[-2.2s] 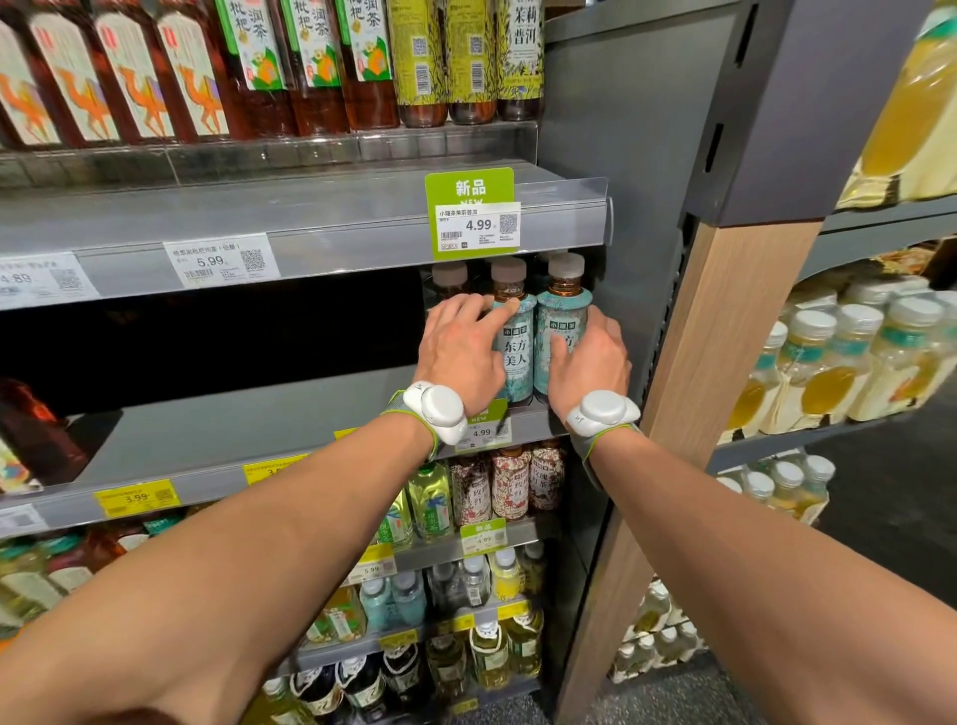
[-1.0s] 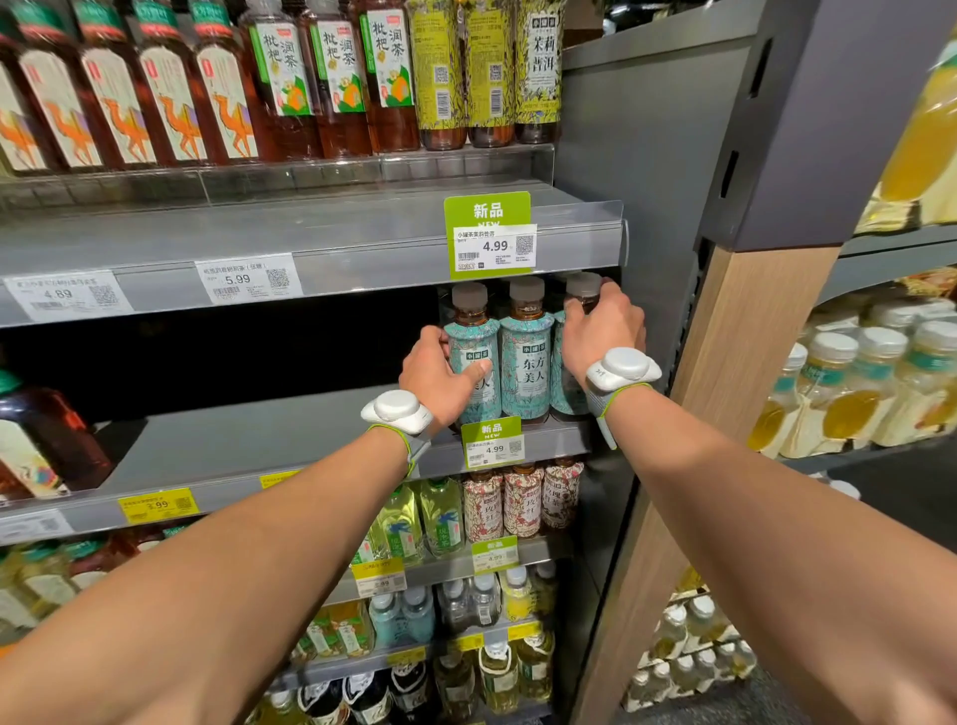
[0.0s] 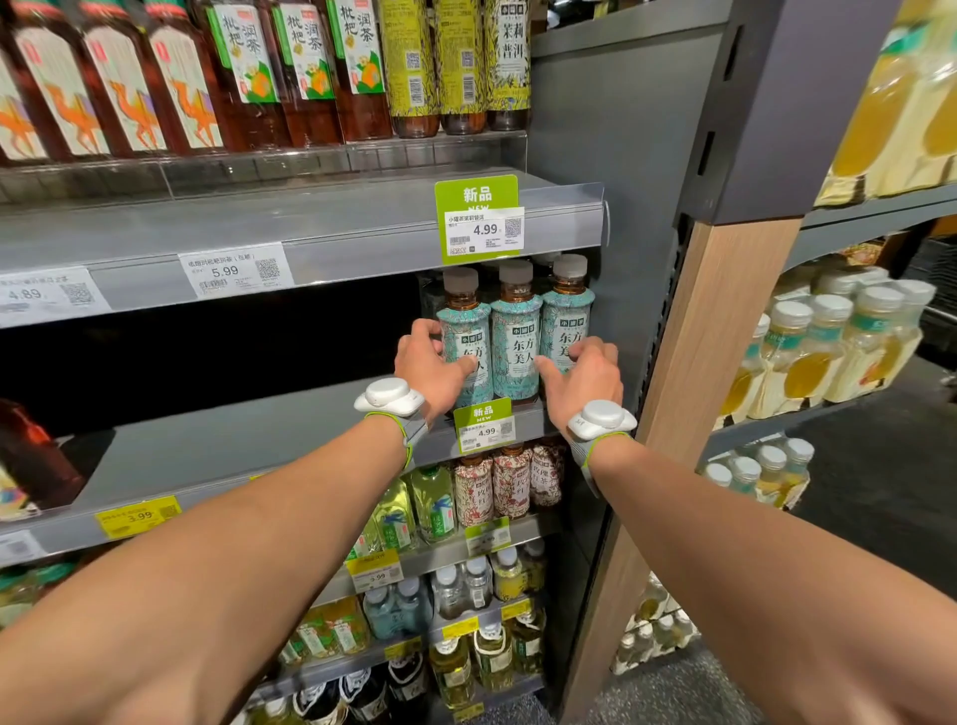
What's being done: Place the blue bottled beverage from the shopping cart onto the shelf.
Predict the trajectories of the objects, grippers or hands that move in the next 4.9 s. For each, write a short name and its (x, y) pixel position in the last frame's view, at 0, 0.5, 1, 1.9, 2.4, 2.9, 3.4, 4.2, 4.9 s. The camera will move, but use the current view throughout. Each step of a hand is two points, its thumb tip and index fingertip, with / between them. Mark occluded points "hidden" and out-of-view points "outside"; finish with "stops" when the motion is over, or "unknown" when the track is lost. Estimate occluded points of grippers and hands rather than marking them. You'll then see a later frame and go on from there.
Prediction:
left hand: (478, 357)/(442, 330) (478, 357)/(441, 331) (460, 389)/(429, 371) outside unknown
right hand: (540, 360)/(570, 358) (524, 362)/(565, 362) (524, 387)/(555, 385) outside unknown

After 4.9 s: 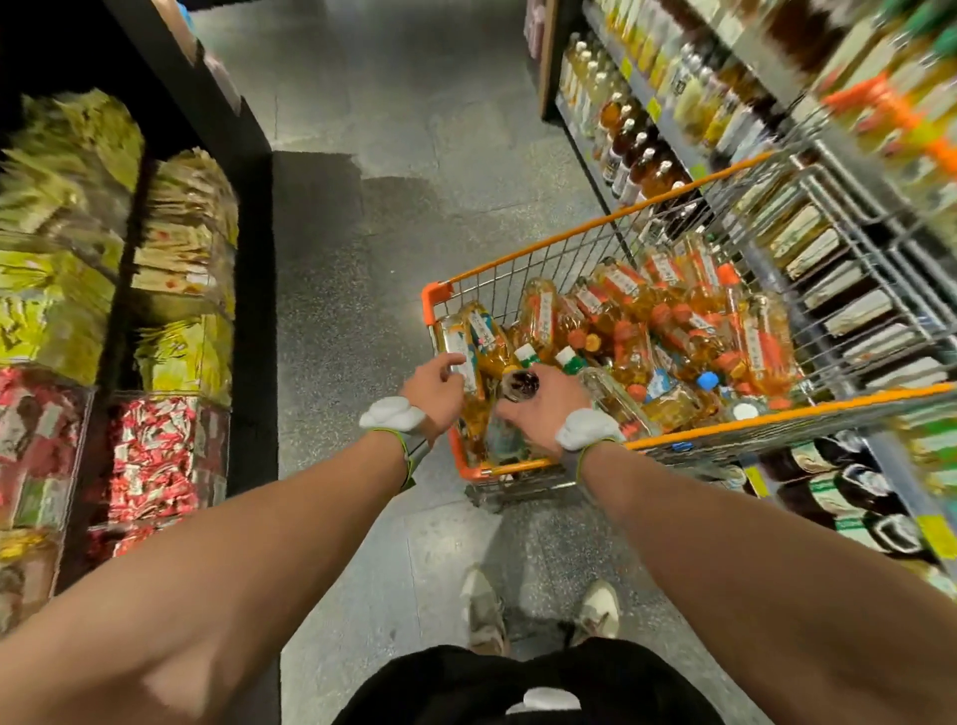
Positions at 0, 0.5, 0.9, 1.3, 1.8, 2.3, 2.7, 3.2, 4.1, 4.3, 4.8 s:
blue-label tea bottle: (513, 414) (770, 374) outside outside outside outside hidden hidden hidden hidden hidden
left hand: (457, 375)/(467, 358) (733, 315)/(744, 296) outside outside outside outside unknown
right hand: (494, 406)/(510, 391) (789, 326)/(801, 335) outside outside outside outside unknown

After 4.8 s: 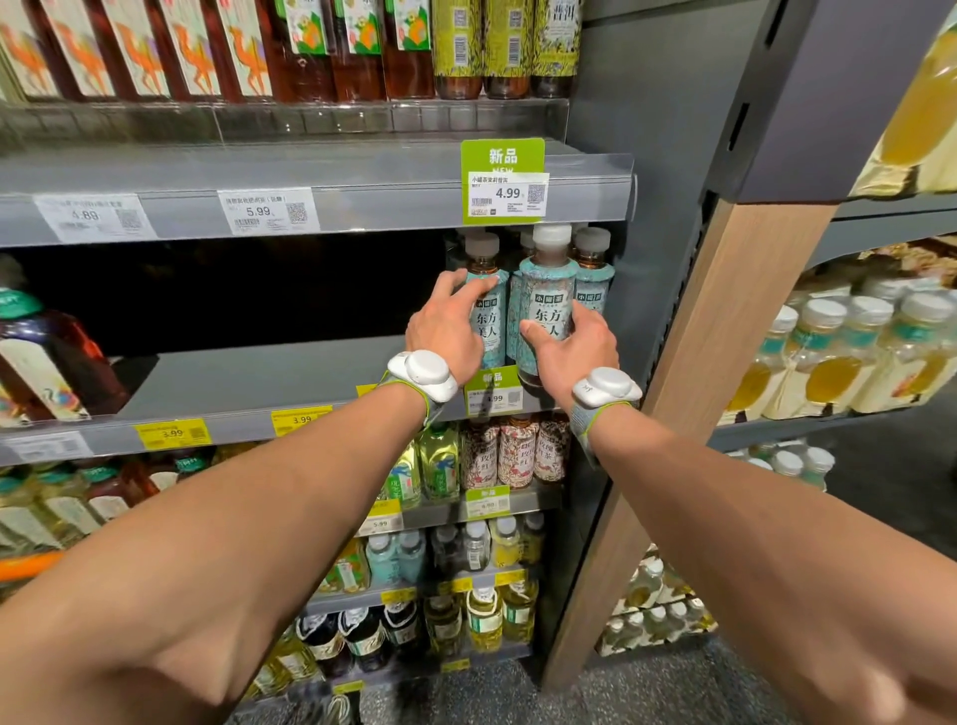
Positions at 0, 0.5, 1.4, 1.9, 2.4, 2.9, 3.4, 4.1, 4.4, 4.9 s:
blue-label tea bottle: (483, 303) (483, 303) (484, 301) (482, 302) (483, 303) (483, 306) (490, 324) hidden hidden hidden
left hand: (463, 329)/(490, 279) (458, 333)/(488, 284) (459, 328)/(488, 287) (479, 316)/(452, 278) (495, 327)/(462, 315) (472, 333)/(443, 312) (386, 507)/(386, 490) outside outside outside
right hand: (525, 317)/(564, 309) (519, 315)/(555, 315) (517, 326)/(560, 317) (531, 301)/(568, 298) (524, 295)/(566, 264) (537, 304)/(572, 258) (440, 477)/(446, 479) outside outside outside

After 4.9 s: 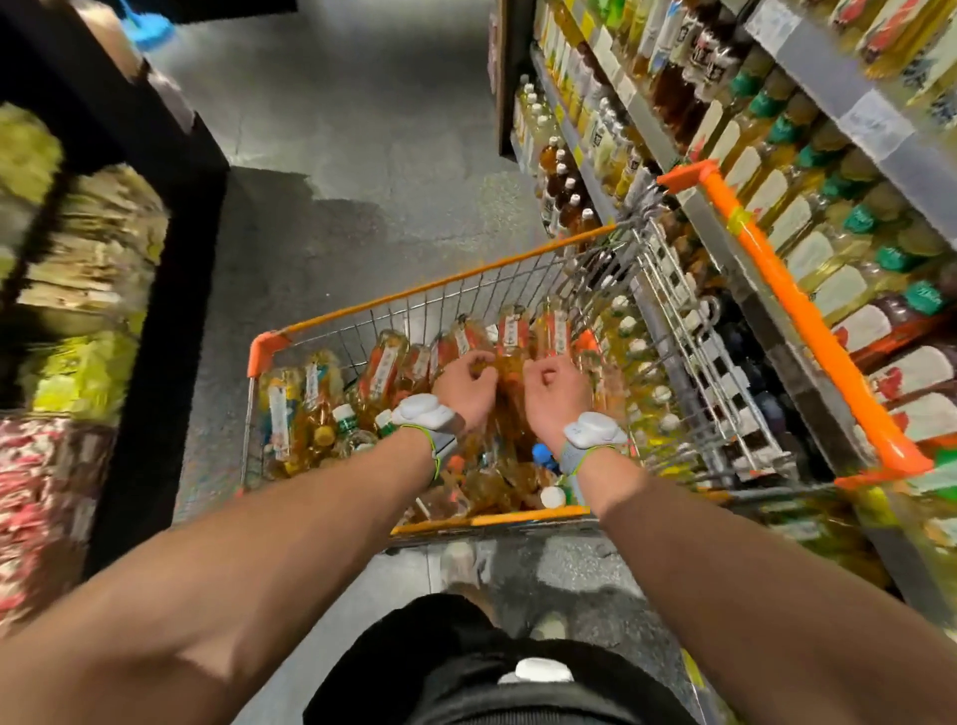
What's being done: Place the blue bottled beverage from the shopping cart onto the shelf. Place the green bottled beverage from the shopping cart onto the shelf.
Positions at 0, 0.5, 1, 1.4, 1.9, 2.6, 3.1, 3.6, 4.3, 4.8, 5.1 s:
green-label clear tea bottle: (353, 433) (353, 433) (353, 433) (353, 433) (353, 433) (359, 450) (370, 324) (507, 295) (886, 484) outside outside
green-label clear tea bottle: (389, 429) (389, 429) (389, 429) (389, 429) (389, 429) (404, 445) (416, 319) (561, 310) outside outside outside
left hand: (489, 371)/(498, 361) (426, 343)/(441, 334) (438, 357)/(446, 347) (400, 364)/(411, 362) (350, 418)/(362, 412) (382, 446)/(351, 442) (408, 310)/(381, 294) (555, 281)/(535, 295) (924, 469)/(882, 464) outside outside
right hand: (532, 362)/(532, 372) (486, 336)/(487, 345) (467, 357)/(487, 347) (445, 362)/(450, 360) (392, 451)/(419, 430) (396, 469)/(422, 443) (419, 307)/(437, 296) (577, 285)/(572, 304) outside/(930, 446) outside outside

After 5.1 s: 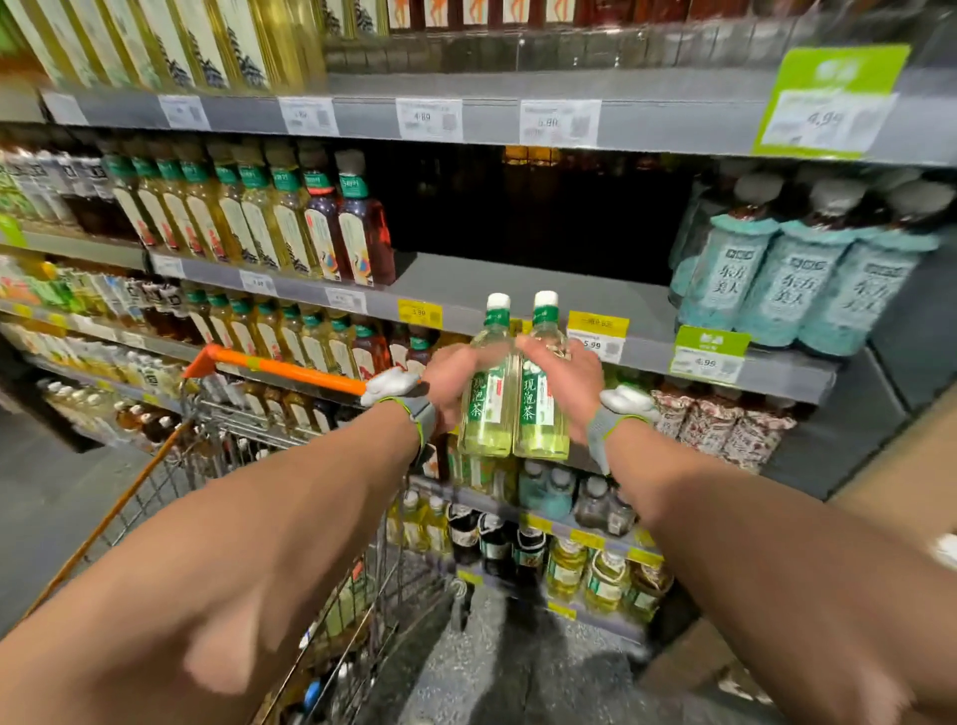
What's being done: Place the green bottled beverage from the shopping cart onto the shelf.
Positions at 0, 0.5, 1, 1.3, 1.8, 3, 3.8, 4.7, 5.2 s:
green-label clear tea bottle: (489, 381) (519, 237) (565, 246) (585, 250) (595, 255) (621, 253) stops
green-label clear tea bottle: (543, 381) (569, 248) (611, 246) (630, 248) (645, 251) (671, 242) stops
left hand: (510, 353)/(505, 361) (526, 233)/(524, 201) (577, 231)/(557, 221) (596, 238)/(570, 229) (606, 241)/(585, 231) (466, 327)/(470, 339) (95, 566)/(110, 556) (216, 597)/(223, 586) (172, 659)/(182, 639)
right hand: (521, 335)/(543, 346) (540, 230)/(580, 203) (587, 231)/(622, 233) (609, 233)/(654, 236) (625, 237)/(679, 230) (510, 332)/(520, 338) (158, 559)/(178, 568) (275, 634)/(291, 627) (283, 647)/(298, 609)

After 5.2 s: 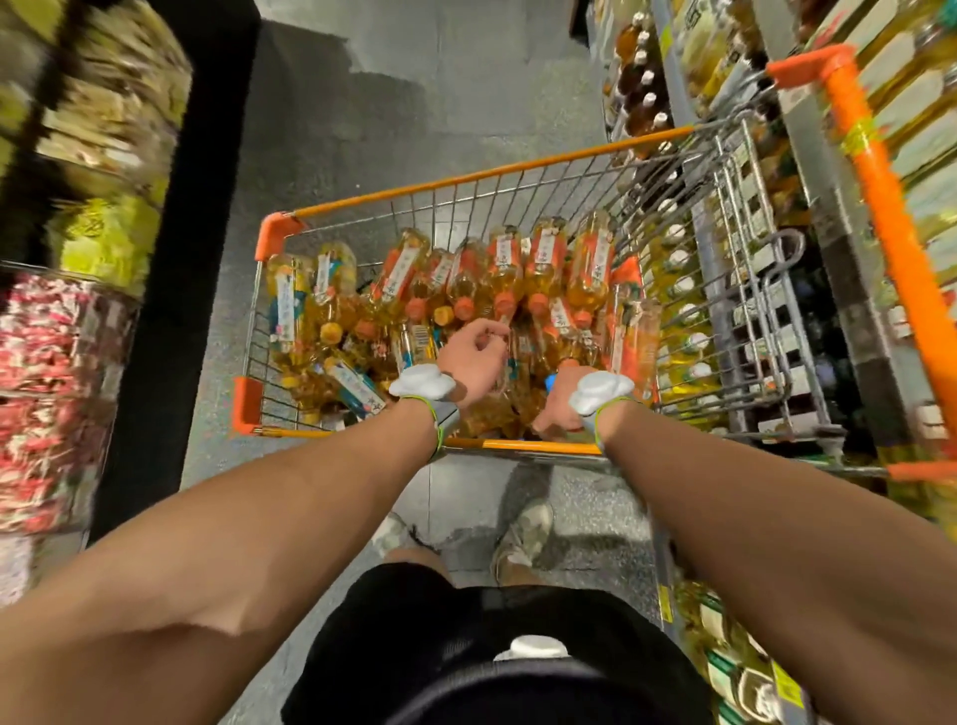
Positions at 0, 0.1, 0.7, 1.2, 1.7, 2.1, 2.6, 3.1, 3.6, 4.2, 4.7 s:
green-label clear tea bottle: (571, 420) (573, 418) (462, 307) (468, 290) (781, 411) outside hidden hidden hidden hidden hidden
left hand: (493, 342)/(509, 336) (487, 338)/(502, 332) (480, 320)/(481, 273) (484, 236)/(482, 232) (883, 329)/(819, 352) outside unknown
right hand: (539, 418)/(571, 405) (555, 397)/(566, 397) (451, 253)/(464, 269) (523, 280)/(507, 309) (727, 402)/(761, 398) outside unknown

